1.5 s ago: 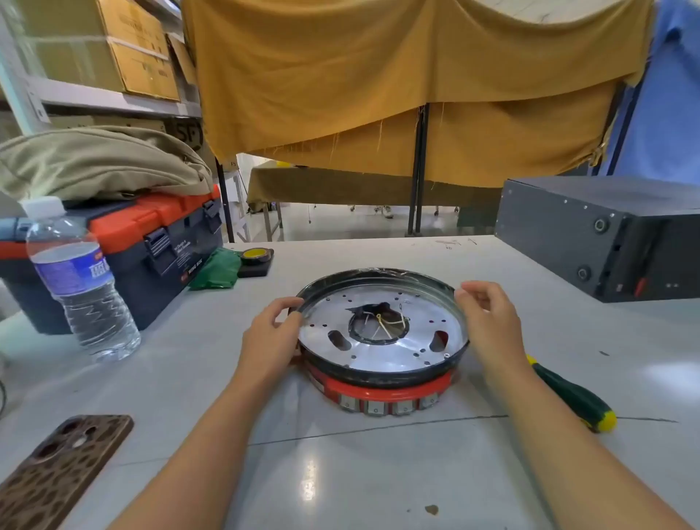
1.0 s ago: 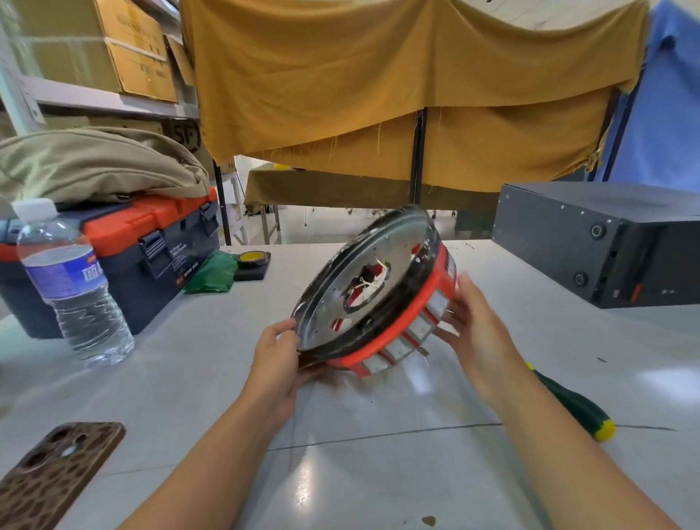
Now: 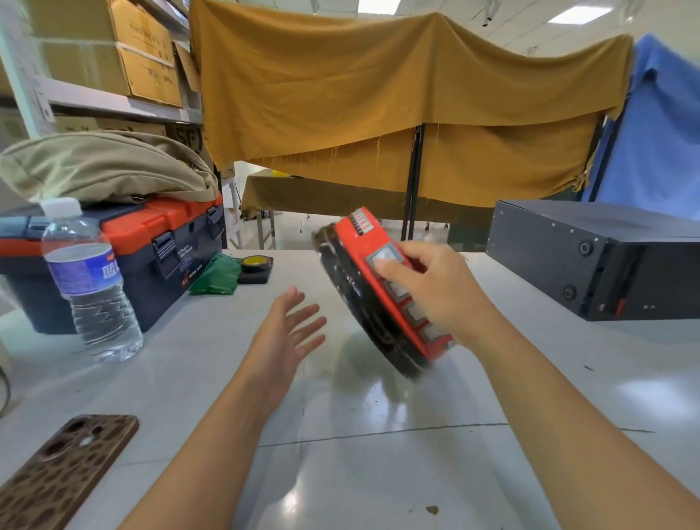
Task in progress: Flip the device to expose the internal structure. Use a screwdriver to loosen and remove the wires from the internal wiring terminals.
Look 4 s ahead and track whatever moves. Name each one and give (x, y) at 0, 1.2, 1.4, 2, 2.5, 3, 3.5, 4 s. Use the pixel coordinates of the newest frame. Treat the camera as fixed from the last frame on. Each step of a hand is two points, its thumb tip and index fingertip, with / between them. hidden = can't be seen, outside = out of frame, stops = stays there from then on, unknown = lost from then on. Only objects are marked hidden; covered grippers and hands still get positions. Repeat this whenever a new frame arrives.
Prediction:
round red and black appliance base: (381, 293) (378, 366) (383, 374) (380, 375) (382, 375) (384, 375) (384, 375) (386, 401)
green and yellow screwdriver: (567, 402) (567, 402) (567, 402) (550, 405) (544, 371) (527, 324) (532, 286) (540, 269)
left hand: (294, 288)/(308, 292) (311, 332)/(318, 318) (313, 332)/(320, 314) (313, 331)/(322, 312) (313, 332)/(323, 313) (315, 332)/(324, 313) (313, 334)/(324, 312) (314, 339)/(331, 318)
right hand: (374, 253)/(369, 259) (442, 324)/(433, 312) (472, 320)/(452, 321) (500, 362)/(514, 371) (513, 310)/(514, 313) (502, 300)/(484, 281) (483, 291)/(465, 287) (473, 270)/(465, 277)

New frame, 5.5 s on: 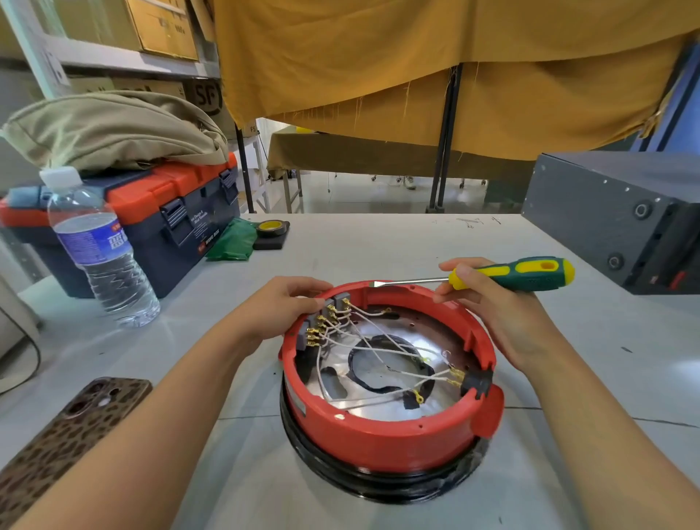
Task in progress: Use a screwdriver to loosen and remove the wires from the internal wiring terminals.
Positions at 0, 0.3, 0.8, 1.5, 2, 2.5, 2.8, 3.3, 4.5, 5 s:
green and yellow screwdriver: (509, 275) (514, 273) (531, 264) (509, 193) (500, 197) (494, 195) (502, 203) (472, 203) (503, 206) (501, 204)
left hand: (322, 300)/(335, 289) (354, 290)/(377, 283) (360, 284)/(376, 279) (377, 287)/(394, 275) (378, 290)/(395, 277) (380, 291)/(396, 277) stops
right hand: (458, 269)/(441, 267) (461, 270)/(448, 269) (469, 258)/(466, 270) (443, 220)/(456, 228) (434, 227)/(446, 233) (430, 227)/(447, 234) (436, 225)/(462, 234) (424, 225)/(439, 240) (447, 225)/(464, 234) (450, 223)/(455, 233)

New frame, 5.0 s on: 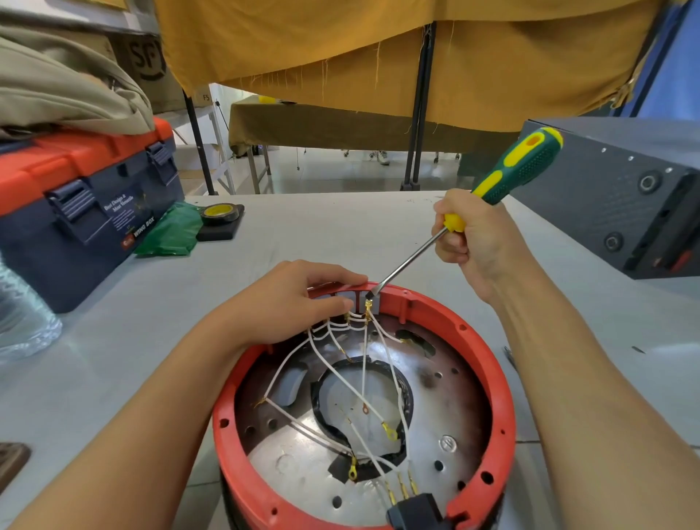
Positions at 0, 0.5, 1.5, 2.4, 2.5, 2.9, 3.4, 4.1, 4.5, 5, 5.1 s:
green and yellow screwdriver: (502, 179) (497, 168) (456, 198) (501, 165) (494, 168) (492, 170) (507, 170) (507, 172) (503, 176) (502, 168) (503, 163)
left hand: (354, 298)/(374, 277) (353, 299)/(373, 279) (352, 297)/(374, 277) (322, 284)/(339, 271) (319, 290)/(340, 278) (315, 290)/(343, 277) (336, 288)/(365, 281) stops
right hand: (435, 206)/(443, 219) (423, 201)/(446, 216) (405, 225)/(426, 236) (416, 194)/(435, 206) (404, 201)/(429, 210) (407, 203)/(431, 214) (416, 216)/(437, 221) (428, 202)/(456, 217) (437, 205)/(450, 222) (430, 195)/(455, 207) (425, 194)/(456, 207)

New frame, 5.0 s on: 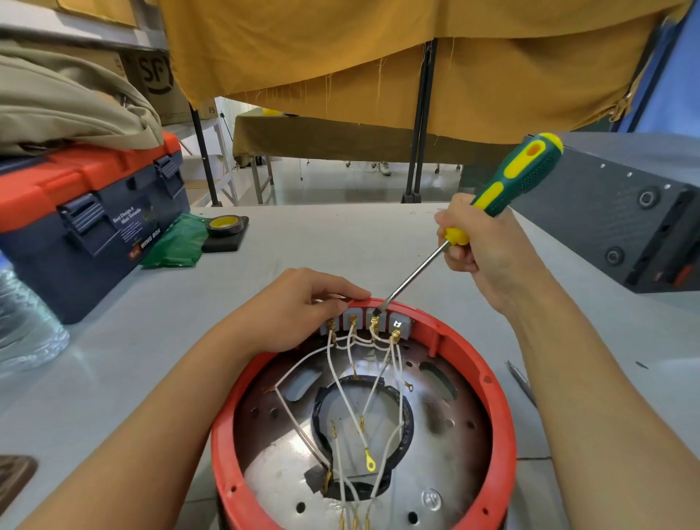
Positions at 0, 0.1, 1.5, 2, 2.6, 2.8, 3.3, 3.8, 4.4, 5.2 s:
round red and black appliance base: (363, 432) (363, 432) (363, 432) (368, 468) (368, 468) (368, 468) (368, 468) (368, 468) (375, 464) (367, 456)
green and yellow screwdriver: (503, 187) (505, 182) (535, 180) (551, 270) (534, 313) (528, 314) (529, 317) (528, 321) (540, 313) (595, 255)
short white wire with brass terminals: (394, 355) (394, 355) (394, 355) (394, 388) (387, 363) (384, 364) (182, 355) (187, 385) stops
left hand: (342, 300)/(371, 293) (343, 300)/(370, 293) (349, 301)/(375, 292) (368, 339)/(380, 335) (382, 338)/(387, 333) (374, 333)/(384, 322) (185, 338)/(197, 339) (183, 374)/(183, 374) (276, 330)/(294, 303) (353, 308)/(362, 279)
right hand: (433, 211)/(458, 224) (429, 211)/(459, 224) (460, 198)/(480, 210) (469, 240)/(471, 250) (451, 274)/(445, 282) (449, 279)/(441, 282) (448, 282)/(435, 281) (453, 281)/(435, 280) (456, 276)/(442, 282) (481, 252)/(500, 276)

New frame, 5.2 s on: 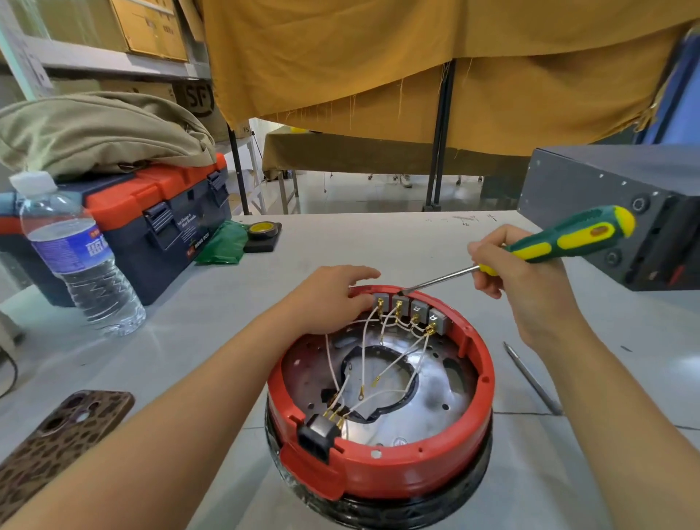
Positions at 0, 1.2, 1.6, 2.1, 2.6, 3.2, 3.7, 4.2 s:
green and yellow screwdriver: (552, 243) (491, 188) (490, 186) (497, 186) (509, 211) (494, 187) (468, 188) (509, 205)
left hand: (371, 291)/(379, 269) (393, 314)/(387, 302) (392, 315)/(384, 321) stops
right hand: (469, 242)/(483, 260) (425, 221)/(444, 235) (427, 219)/(452, 232) (440, 219)/(462, 227) (457, 233)/(474, 238) (430, 218)/(460, 231) (413, 224)/(438, 235) (452, 227)/(468, 240)

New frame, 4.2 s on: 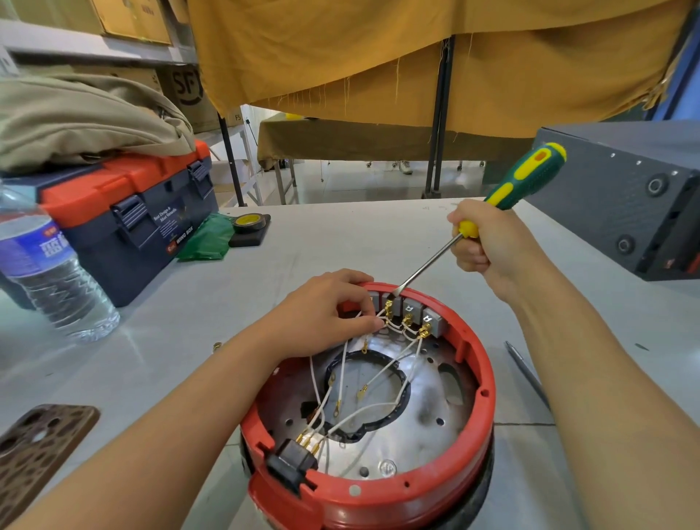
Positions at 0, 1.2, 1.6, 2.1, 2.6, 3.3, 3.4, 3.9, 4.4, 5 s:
round red and black appliance base: (367, 410) (367, 411) (367, 411) (367, 411) (367, 410) (363, 424) stops
green and yellow screwdriver: (512, 189) (506, 174) (514, 188) (519, 207) (495, 196) (538, 260) (527, 274) (528, 288) stops
short white wire with brass terminals: (375, 322) (374, 323) (373, 322) (374, 322) (371, 319) (305, 278) (274, 288) (227, 344) (221, 354) (221, 354)
left hand: (385, 319)/(376, 327) (383, 320)/(374, 327) (382, 318)/(372, 325) (380, 318)/(371, 326) (375, 314)/(368, 322) (311, 268)/(317, 276) (284, 276)/(288, 283) (236, 334)/(238, 338) (218, 321)/(230, 324) (367, 325)/(344, 270)
right hand: (447, 215)/(466, 230) (439, 205)/(464, 224) (451, 211)/(470, 229) (458, 226)/(481, 242) (435, 221)/(451, 239) (452, 242)/(462, 262) (441, 257)/(452, 269) (450, 261)/(450, 278) (450, 258)/(451, 277) (453, 256)/(449, 279)

